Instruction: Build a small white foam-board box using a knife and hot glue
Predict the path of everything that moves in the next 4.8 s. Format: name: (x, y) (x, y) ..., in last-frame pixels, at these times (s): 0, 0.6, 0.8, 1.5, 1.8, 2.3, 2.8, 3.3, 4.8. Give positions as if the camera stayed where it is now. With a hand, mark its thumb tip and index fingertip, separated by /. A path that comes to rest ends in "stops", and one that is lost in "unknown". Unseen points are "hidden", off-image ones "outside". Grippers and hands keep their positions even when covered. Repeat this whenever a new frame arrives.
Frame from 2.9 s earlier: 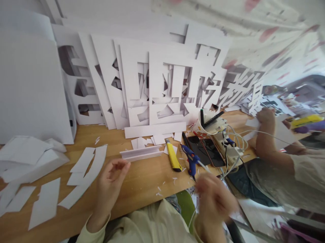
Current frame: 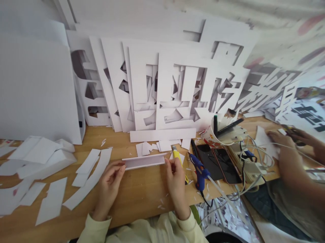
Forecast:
long white foam-board box: (145, 162) (137, 164) (135, 165) (122, 171) stops
yellow utility knife: (177, 157) (177, 157) (177, 162) (178, 188) (179, 193) (181, 203) (183, 214) (186, 198) (177, 183)
square white foam-board piece: (178, 157) (178, 157) (178, 157) (178, 157) (177, 158) (178, 166) (161, 200) (148, 185) (133, 183)
left hand: (124, 167)/(124, 171) (115, 167)/(116, 163) unknown
right hand: (166, 159)/(167, 167) (177, 178)/(172, 180) (182, 181)/(178, 179) (200, 215)/(187, 200) unknown

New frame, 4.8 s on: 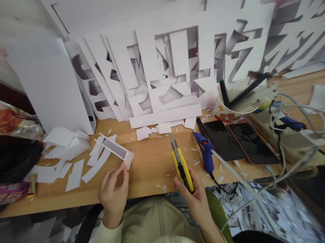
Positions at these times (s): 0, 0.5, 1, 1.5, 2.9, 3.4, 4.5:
yellow utility knife: (182, 165) (182, 167) (183, 165) (180, 152) (185, 152) (184, 152) (182, 153)
square white foam-board piece: (128, 160) (129, 161) (128, 160) (128, 159) (163, 172) stops
small rectangular white foam-board piece: (142, 134) (142, 134) (142, 134) (142, 134) (148, 135) (157, 150) (127, 159)
left hand: (125, 168)/(126, 166) (124, 168)/(126, 165) (124, 168)/(126, 165) (124, 169)/(127, 166) (151, 143)/(150, 136) (155, 155)/(154, 148) (127, 159)/(123, 155)
right hand: (176, 177)/(178, 166) (176, 178)/(179, 168) (176, 179)/(179, 169) (175, 161)/(179, 154) (177, 160)/(182, 155) (177, 162)/(182, 155) (175, 163)/(180, 157)

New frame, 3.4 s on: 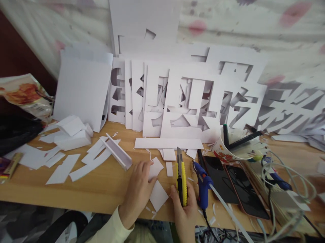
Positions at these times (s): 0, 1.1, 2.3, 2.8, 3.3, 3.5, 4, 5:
yellow utility knife: (182, 178) (180, 179) (178, 178) (178, 178) (149, 187) (143, 185) (142, 183) (142, 190)
small rectangular white foam-board piece: (155, 168) (126, 168) (126, 166) (126, 166) (123, 165) (122, 166) (122, 166) (132, 171)
left hand: (151, 173)/(154, 165) (127, 168)/(125, 163) (126, 167)/(126, 162) (125, 166)/(124, 163) (126, 167)/(123, 169) (125, 166)/(123, 169) (125, 166)/(123, 169) (128, 176)/(131, 174)
right hand: (173, 186)/(178, 181) (171, 187)/(176, 182) (171, 188)/(173, 183) (171, 188)/(173, 183) (151, 198)/(145, 181) (147, 195)/(139, 179) (146, 194)/(138, 178) (148, 213)/(143, 187)

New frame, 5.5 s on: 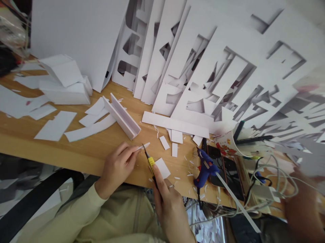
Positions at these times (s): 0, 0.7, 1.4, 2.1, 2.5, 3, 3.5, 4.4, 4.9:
yellow utility knife: (152, 166) (150, 167) (179, 168) (181, 161) (180, 162) (178, 162) (184, 163) (184, 163) (157, 169)
small rectangular white foam-board piece: (144, 146) (150, 143) (148, 145) (144, 136) (139, 135) (136, 134) (150, 146) (156, 146) (144, 148)
small white foam-board offcut: hidden (135, 150) (164, 137) (164, 137) (164, 137) (164, 137) (164, 137) hidden hidden
left hand: (138, 149)/(140, 149) (135, 150)/(138, 149) (147, 149)/(147, 142) (144, 131)/(138, 134) (141, 131)/(136, 128) (139, 131)/(137, 124) (149, 144)/(150, 141) (155, 145)/(159, 141) (140, 146)/(143, 150)
right hand: (156, 186)/(156, 163) (157, 183)/(151, 163) (175, 176)/(183, 160) (174, 168)/(187, 155) (174, 169)/(186, 155) (174, 169)/(182, 154) (177, 171)/(192, 159) (177, 171)/(187, 158) (156, 182)/(157, 164)

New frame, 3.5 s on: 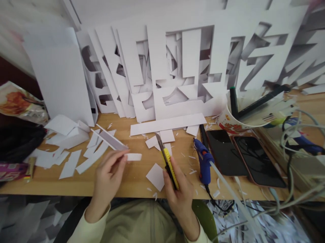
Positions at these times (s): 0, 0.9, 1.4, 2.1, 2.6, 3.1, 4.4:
yellow utility knife: (168, 163) (173, 162) (145, 177) (141, 175) (145, 173) (154, 177) (160, 168)
small rectangular white foam-board piece: (134, 157) (138, 155) (131, 160) (129, 160) (130, 160) (124, 161) (119, 151)
left hand: (125, 156)/(129, 153) (133, 155)/(138, 149) (124, 160)/(130, 162) (120, 161)/(122, 167) (121, 160)/(124, 166) (117, 161)/(119, 159) (116, 150)/(115, 139)
right hand: (166, 173)/(171, 156) (169, 173)/(175, 156) (148, 190)/(143, 172) (144, 192)/(141, 169) (153, 189)/(143, 172) (154, 186)/(150, 167) (159, 176)/(158, 160)

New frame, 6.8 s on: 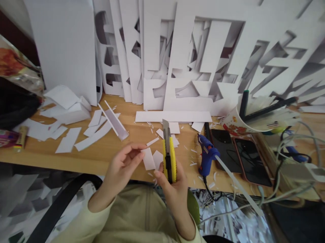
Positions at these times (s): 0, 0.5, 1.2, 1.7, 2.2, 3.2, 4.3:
yellow utility knife: (169, 153) (153, 171) (144, 170) (132, 178) (166, 147) (142, 118) (145, 117)
small rectangular white foam-board piece: (148, 159) (132, 157) (111, 162) (110, 159) (112, 146) (116, 128) hidden
left hand: (146, 152)/(145, 150) (129, 149)/(130, 166) (103, 152)/(110, 177) (96, 151)/(110, 170) unknown
right hand: (155, 169)/(161, 167) (152, 184)/(155, 163) (152, 173)/(148, 157) (136, 188)/(134, 166) (161, 154)/(162, 144) (136, 123)/(142, 128) (138, 122)/(141, 125)

